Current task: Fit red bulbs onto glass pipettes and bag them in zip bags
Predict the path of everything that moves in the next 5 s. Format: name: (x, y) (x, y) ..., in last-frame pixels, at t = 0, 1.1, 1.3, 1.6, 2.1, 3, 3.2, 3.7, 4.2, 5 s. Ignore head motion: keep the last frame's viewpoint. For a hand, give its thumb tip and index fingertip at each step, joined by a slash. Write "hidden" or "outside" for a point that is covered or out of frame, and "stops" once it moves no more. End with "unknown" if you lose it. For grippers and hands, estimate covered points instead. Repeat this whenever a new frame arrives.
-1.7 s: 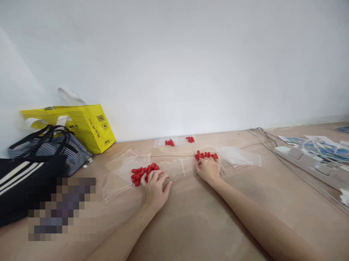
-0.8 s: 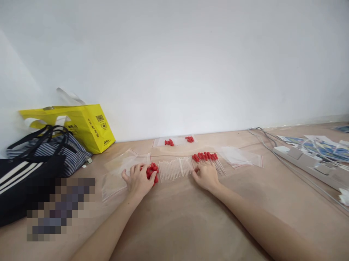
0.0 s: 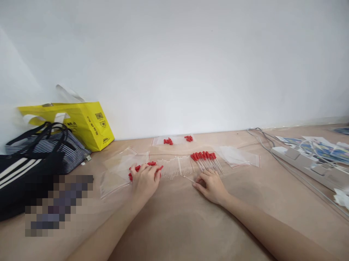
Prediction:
red rubber bulb: (159, 170) (177, 183) (176, 183) (176, 183) (176, 183) (176, 187) (176, 186) (177, 188) (178, 190) (192, 157)
clear glass pipette: (192, 181) (191, 186) (191, 183) (189, 182) (188, 184) (187, 187) (187, 185) (187, 187) (188, 188) (193, 168)
left hand: (158, 171)/(160, 172) (176, 183)/(176, 186) (175, 184)/(175, 184) (176, 184)/(179, 184) (177, 185)/(178, 187) (179, 187)/(179, 191) (178, 188)/(178, 187) (179, 188)/(179, 193) (180, 190)/(180, 194) (176, 194)/(174, 187)
right hand: (195, 184)/(198, 184) (192, 185)/(194, 186) (194, 181)/(195, 184) (193, 182)/(189, 184) (190, 186)/(185, 189) (187, 187)/(184, 189) (187, 186)/(185, 187) (188, 188)/(186, 191) (188, 189)/(189, 193) (198, 160)/(200, 159)

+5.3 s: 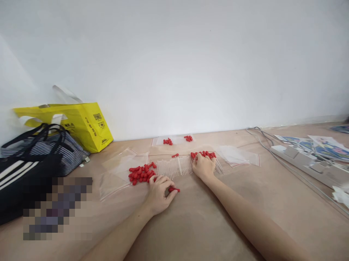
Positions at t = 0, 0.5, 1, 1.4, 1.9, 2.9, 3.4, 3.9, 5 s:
clear glass pipette: hidden hidden (190, 169) (195, 168) (188, 189) (185, 186) (186, 189) stops
left hand: (175, 190)/(174, 191) (176, 189)/(174, 191) (176, 190)/(176, 191) (176, 189)/(176, 190) (174, 192)/(176, 189) (174, 186)/(177, 186) (177, 190)/(178, 192) (179, 193)/(180, 197) (178, 190)/(179, 193)
right hand: (197, 160)/(197, 161) (194, 162)/(194, 165) (194, 165)/(194, 167) (196, 167)/(200, 174) (195, 191)/(197, 188) (191, 186)/(185, 188) (195, 189)/(186, 190) (191, 191)/(185, 195) (188, 189)/(184, 192)

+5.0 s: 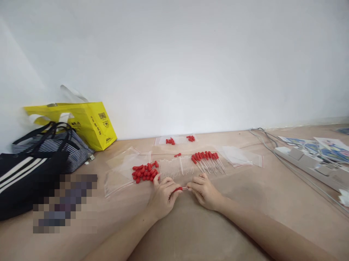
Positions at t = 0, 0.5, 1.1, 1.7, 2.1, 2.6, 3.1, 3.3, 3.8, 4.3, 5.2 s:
red rubber bulb: (178, 189) (190, 159) (193, 156) stops
red rubber bulb: (178, 155) (178, 155) (178, 155) (178, 155) (179, 151) (175, 180) (174, 186) (175, 186) (176, 184) (174, 187) (173, 187)
clear glass pipette: (188, 188) (197, 166) hidden hidden hidden (199, 167) stops
clear glass pipette: hidden hidden hidden hidden (190, 166) (191, 174) (189, 185) (188, 187) (188, 185) (186, 190) (186, 188)
left hand: (181, 189)/(182, 192) (174, 184)/(174, 171) (171, 181)/(173, 178) (174, 157)/(175, 155) (181, 151)/(180, 148) (173, 180)/(177, 180) (175, 191)/(178, 182) (176, 186)/(178, 187) (175, 186)/(178, 186) (177, 189)/(178, 190) (176, 187)/(176, 179)
right hand: (191, 188)/(186, 191) (200, 170)/(197, 170) (197, 159)/(198, 160) (193, 164)/(195, 165) (192, 164)/(194, 164) (198, 178)/(200, 181) (193, 187)/(195, 184) (192, 186)/(193, 187) (193, 184)/(191, 187) (190, 191)/(186, 192) (190, 189)/(186, 190)

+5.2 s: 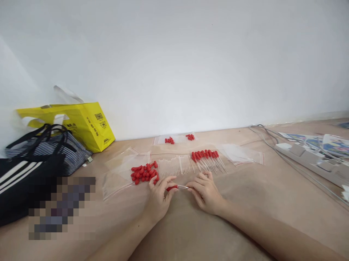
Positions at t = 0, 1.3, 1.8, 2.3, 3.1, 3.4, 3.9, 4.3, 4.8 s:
red rubber bulb: (172, 188) (173, 190) (174, 187) (174, 192) (175, 193) (177, 195) (175, 192) (176, 178) (190, 154)
clear glass pipette: (186, 188) (190, 183) (187, 187) (187, 191) (187, 191) (188, 193) (187, 191) (187, 183) (193, 160)
left hand: (176, 187)/(176, 179) (179, 195)/(175, 188) (178, 188)/(180, 187) (179, 192)/(180, 195) (182, 196)/(181, 195) (182, 195)/(181, 197) (180, 193)/(180, 194) (173, 184)/(171, 173) (169, 182)/(169, 177)
right hand: (191, 189)/(187, 190) (195, 183)/(192, 186) (191, 189)/(188, 190) (193, 190)/(191, 194) (188, 191)/(187, 195) (189, 191)/(188, 194) (188, 190)/(185, 193) (192, 184)/(191, 186) (195, 161)/(195, 163)

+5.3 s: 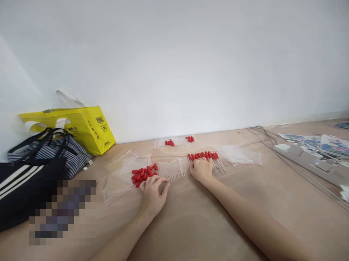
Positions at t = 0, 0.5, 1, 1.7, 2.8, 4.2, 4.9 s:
red rubber bulb: hidden (147, 178) (174, 186) (172, 185) (172, 184) (176, 190) (176, 196)
clear glass pipette: hidden (189, 171) (193, 193) (192, 191) (189, 184) (189, 190) (188, 194)
left hand: (167, 183)/(167, 183) (154, 175)/(150, 176) (169, 189)/(171, 188) (172, 186)/(175, 187) (172, 187)/(175, 185) (177, 193)/(178, 189) (182, 196)/(182, 198)
right hand: (193, 164)/(195, 167) (192, 166)/(194, 167) (201, 192)/(204, 193) (197, 188)/(199, 189) (195, 185)/(192, 188) (194, 188)/(192, 192) (191, 192)/(190, 198)

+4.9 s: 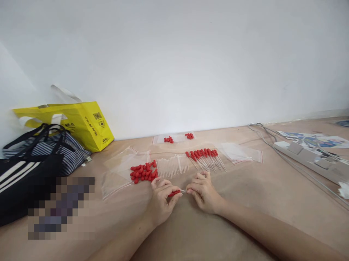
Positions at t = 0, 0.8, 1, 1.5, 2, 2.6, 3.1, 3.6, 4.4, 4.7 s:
red rubber bulb: (174, 193) (175, 187) (187, 158) (188, 154) stops
red rubber bulb: hidden hidden hidden hidden (152, 174) (152, 173) (174, 187) (176, 188) (176, 185) (176, 184)
clear glass pipette: (186, 191) (188, 188) (194, 166) (191, 162) hidden hidden (193, 163) stops
clear glass pipette: hidden hidden hidden hidden hidden (185, 165) (190, 175) (190, 183) (190, 181) (188, 184)
left hand: (180, 193)/(180, 194) (176, 191)/(177, 181) (168, 182)/(164, 170) (166, 181)/(165, 174) (155, 175)/(153, 172) (155, 174)/(152, 175) (171, 188)/(172, 188) (178, 189)/(179, 187) (174, 187)/(180, 180) (175, 187)/(181, 181)
right hand: (189, 189)/(188, 194) (192, 188)/(190, 191) (197, 170)/(195, 173) (193, 162)/(195, 168) (192, 160)/(196, 163) (188, 161)/(190, 164) (196, 177)/(198, 180) (194, 185)/(197, 179) (194, 181)/(191, 182) (191, 185)/(187, 184)

